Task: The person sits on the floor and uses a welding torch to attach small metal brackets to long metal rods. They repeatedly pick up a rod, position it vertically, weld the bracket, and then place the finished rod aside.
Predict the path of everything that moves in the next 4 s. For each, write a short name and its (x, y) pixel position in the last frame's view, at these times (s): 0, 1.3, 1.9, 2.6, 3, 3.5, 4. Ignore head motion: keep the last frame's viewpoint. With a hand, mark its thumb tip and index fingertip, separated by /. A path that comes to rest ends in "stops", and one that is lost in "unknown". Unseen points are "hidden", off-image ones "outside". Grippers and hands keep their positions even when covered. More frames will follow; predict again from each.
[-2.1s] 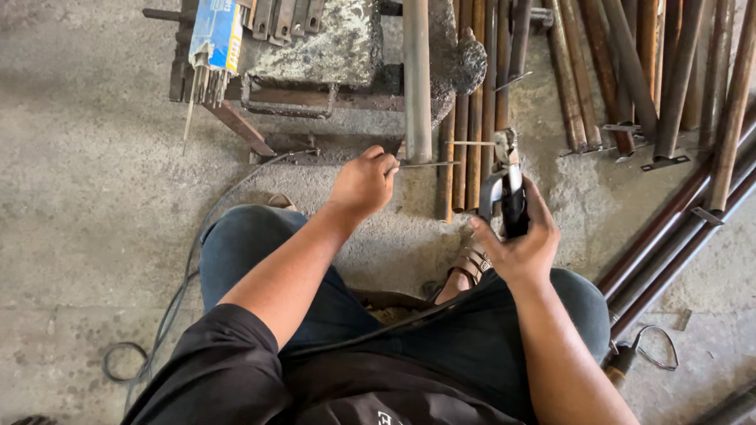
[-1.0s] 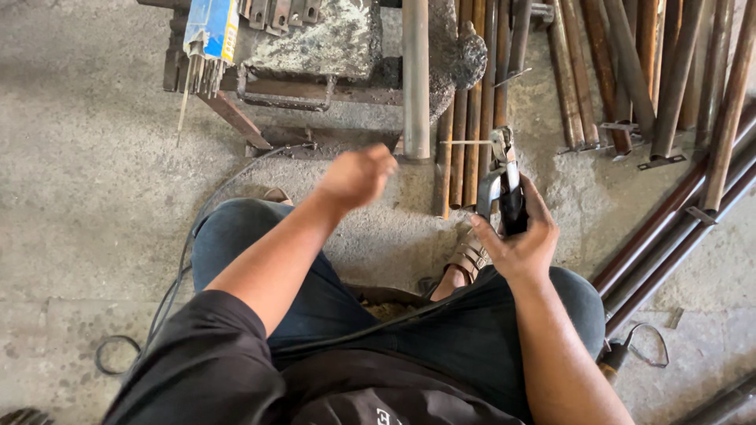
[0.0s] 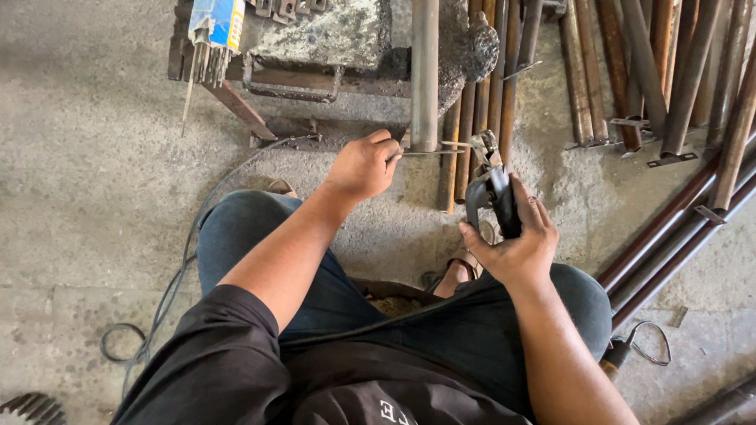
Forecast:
black electrode holder (welding torch): (499, 189) (489, 195) (485, 195) (517, 184) (519, 185) (506, 185) (511, 186)
small flat metal bracket: (430, 152) (428, 155) (428, 155) (418, 195) (429, 156) stops
left hand: (398, 156)/(394, 157) (397, 157)/(392, 157) (398, 156)/(393, 157) (389, 185)/(387, 192) (398, 162)/(393, 161) stops
right hand: (468, 223)/(514, 175) (461, 227)/(508, 183) (456, 224)/(500, 182) (480, 214)/(524, 172) stops

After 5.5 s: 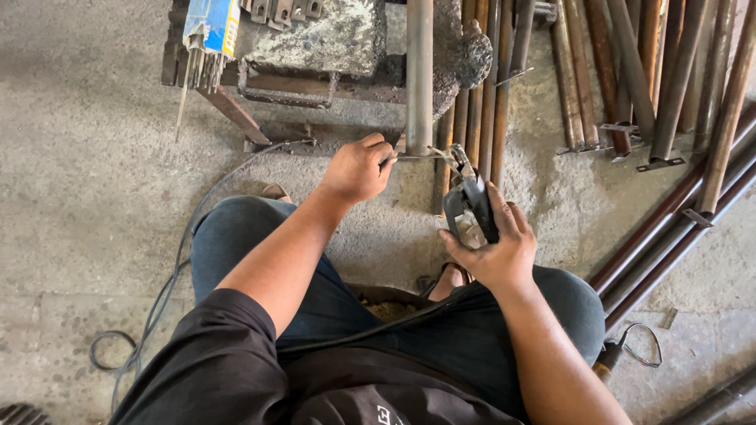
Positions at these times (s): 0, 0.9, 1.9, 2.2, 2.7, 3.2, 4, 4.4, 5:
black electrode holder (welding torch): (474, 197) (473, 202) (471, 206) (481, 206) (539, 187) (544, 192) (512, 180) (554, 149) (460, 153)
small flat metal bracket: (418, 157) (417, 159) (423, 159) (426, 159) (428, 158) (428, 161) (426, 165) (436, 168) (436, 168)
left hand: (392, 160)/(387, 161) (393, 162)/(389, 162) (389, 161)/(383, 163) (391, 164)/(389, 161) (393, 162)/(389, 161) (395, 163)/(390, 157) (393, 173)/(389, 158) (383, 211)/(370, 198) (404, 254)/(389, 241)
right hand: (447, 233)/(493, 183) (451, 240)/(495, 190) (447, 237)/(488, 189) (452, 229)/(500, 187) (542, 196)/(532, 195) (555, 192)/(536, 201) (477, 209)/(520, 168) (516, 185)/(573, 142) (453, 199)/(472, 143)

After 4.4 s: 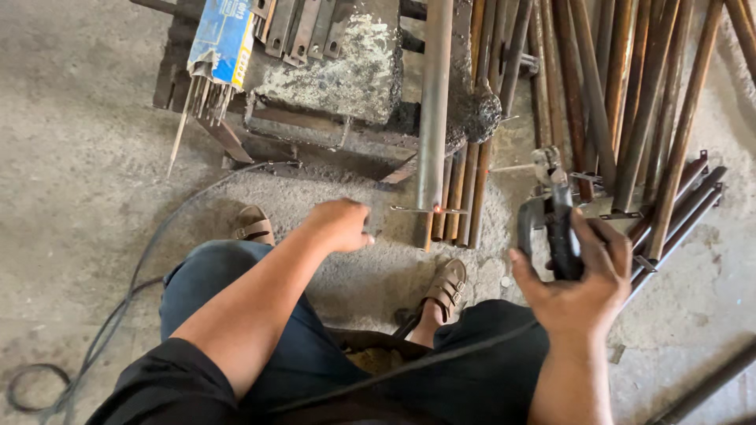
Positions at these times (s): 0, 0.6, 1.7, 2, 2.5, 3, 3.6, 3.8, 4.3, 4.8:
black electrode holder (welding torch): (558, 218) (469, 212) (470, 213) (471, 215) (510, 204) (506, 212) (506, 216) (507, 217) (502, 216) (531, 221)
left hand: (370, 244)/(356, 227) (386, 288)/(370, 271) (393, 284)/(374, 269) (392, 284)/(368, 273) (391, 282)/(370, 267) (390, 278)/(365, 266) (390, 278)/(369, 263) (389, 277)/(368, 266) (389, 276)/(371, 262) (391, 272)/(375, 249)
right hand: (516, 246)/(577, 215) (458, 257)/(483, 205) (461, 258)/(482, 208) (461, 258)/(485, 208) (491, 243)/(531, 202) (488, 252)/(522, 210) (488, 253)/(519, 215) (486, 252)/(524, 213) (486, 255)/(519, 215) (496, 252)/(561, 208)

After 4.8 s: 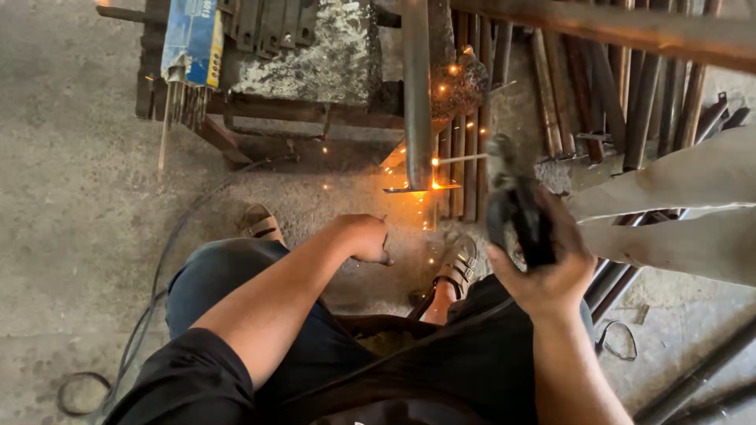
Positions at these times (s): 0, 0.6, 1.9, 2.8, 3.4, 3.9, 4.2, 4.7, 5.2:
black electrode holder (welding torch): (517, 203) (470, 245) (463, 240) (503, 226) (537, 229) (553, 254) (560, 277) (541, 276) (536, 283)
long grey-brown metal pipe: (417, 92) (417, 92) (417, 92) (417, 92) (417, 92) (418, 11) (405, 3) (390, 2) outside
small flat metal bracket: (421, 189) (421, 189) (421, 189) (421, 189) (421, 189) (391, 183) (368, 180) (336, 226) (310, 230)
left hand: (392, 266)/(374, 245) (388, 260)/(374, 239) (387, 253)/(364, 241) (386, 253)/(364, 242) (418, 241)/(408, 227) (430, 87)/(395, 63) (407, 93)/(385, 80) (392, 140)/(380, 141) (379, 152)/(360, 146)
right hand: (485, 239)/(548, 186) (443, 273)/(479, 239) (440, 265)/(479, 222) (470, 246)/(494, 225) (532, 221)/(533, 221) (554, 240)/(549, 245) (567, 263)/(565, 267) (553, 262)/(542, 266) (547, 274)/(536, 276)

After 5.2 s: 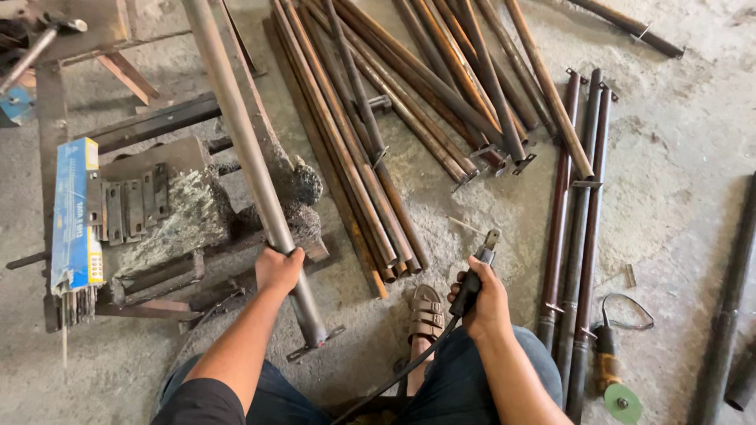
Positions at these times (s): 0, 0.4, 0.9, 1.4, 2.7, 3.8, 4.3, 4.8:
black electrode holder (welding torch): (475, 274) (494, 280) (508, 286) (501, 294) (494, 304) (481, 285) (444, 267) (427, 264)
long grey-brown metal pipe: (248, 148) (399, 64) (325, 45) stops
small flat metal bracket: (317, 344) (420, 217) (429, 143) stops
long rusty orange metal pipe: (333, 136) (333, 136) (333, 136) (333, 136) (332, 136) (243, 163) (220, 122) (181, 131)
left hand: (299, 251)/(285, 255) (413, 119)/(393, 105) (389, 228)/(376, 229) (359, 321)/(345, 320) (374, 248)/(371, 255) (298, 230)/(298, 234) (333, 272)/(329, 275) (307, 267)/(306, 264)
right hand: (475, 261)/(472, 268) (500, 262)/(493, 273) (510, 270)/(503, 279) (503, 281)/(496, 289) (496, 306)/(485, 305) (476, 269)/(472, 275) (437, 246)/(437, 254) (420, 243)/(420, 253)

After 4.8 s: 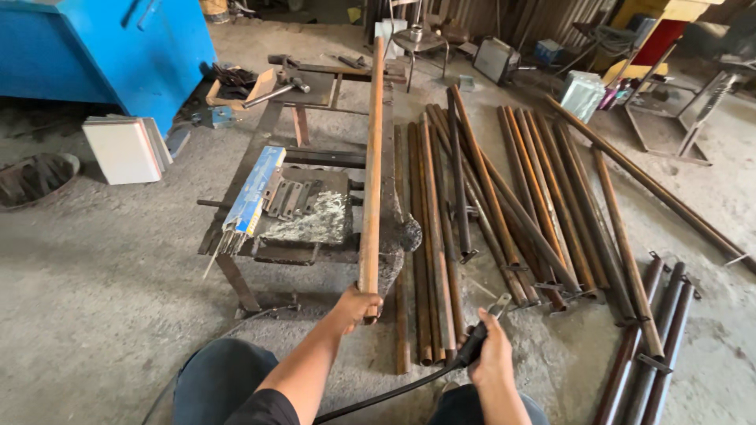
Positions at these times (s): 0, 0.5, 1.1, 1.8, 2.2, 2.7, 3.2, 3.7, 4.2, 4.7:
black electrode holder (welding torch): (482, 331) (489, 307) (487, 310) (496, 318) (493, 321) (491, 323) (464, 316) (456, 311) (453, 311) (450, 312)
long rusty orange metal pipe: (373, 177) (366, 180) (369, 192) (379, 194) stops
small flat metal bracket: (313, 196) (313, 196) (313, 196) (313, 196) (313, 196) (324, 212) (378, 315) (374, 308) (386, 316) (386, 309)
left hand: (385, 301)/(382, 300) (387, 288)/(382, 287) (366, 267)/(365, 272) (342, 243)/(334, 249) (320, 215)/(314, 213) (322, 232)/(322, 234) (359, 321)/(360, 319) (364, 318)/(361, 318) stops
right hand: (483, 310)/(479, 321) (478, 290)/(486, 299) (477, 294)/(485, 301) (486, 307)/(492, 313) (483, 313)/(488, 316) (481, 312)/(487, 315) (447, 327)/(460, 320) (439, 322)/(452, 313) (437, 320)/(450, 310) (435, 322)/(448, 309)

